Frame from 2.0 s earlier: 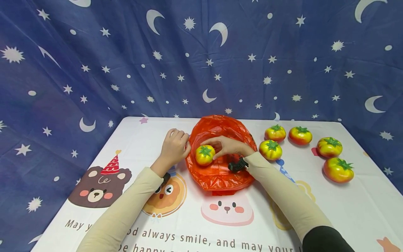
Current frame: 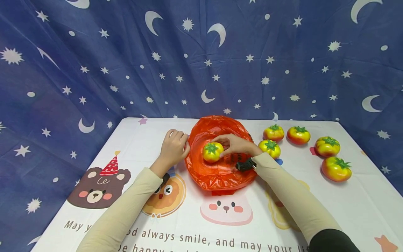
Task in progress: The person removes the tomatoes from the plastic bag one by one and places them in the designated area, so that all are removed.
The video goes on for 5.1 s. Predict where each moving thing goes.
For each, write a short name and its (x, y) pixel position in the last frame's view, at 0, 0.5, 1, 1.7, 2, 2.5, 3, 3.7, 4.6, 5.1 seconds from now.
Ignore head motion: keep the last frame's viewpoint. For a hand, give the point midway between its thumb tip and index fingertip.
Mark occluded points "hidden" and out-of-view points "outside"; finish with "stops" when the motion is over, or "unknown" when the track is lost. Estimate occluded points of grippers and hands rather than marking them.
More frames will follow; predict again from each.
yellow-red tomato: (213, 151) (215, 149) (218, 146) (227, 138) (232, 136) (243, 132) (256, 131) (275, 131) (294, 136) (298, 139)
right hand: (214, 149) (217, 148) (219, 143) (228, 136) (234, 134) (244, 131) (257, 129) (278, 130) (298, 135) (303, 139)

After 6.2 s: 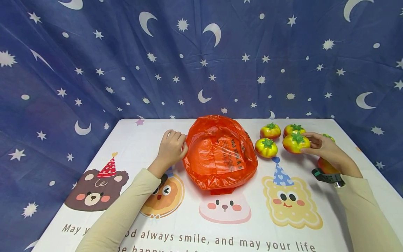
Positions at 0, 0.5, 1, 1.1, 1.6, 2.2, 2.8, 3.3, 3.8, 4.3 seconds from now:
yellow-red tomato: (296, 143) (296, 146) (294, 149) (293, 150) (292, 152) (293, 152) stops
right hand: (299, 142) (297, 145) (295, 148) (295, 149) (293, 150) (295, 150) (299, 147) (298, 145) (297, 143) (297, 131)

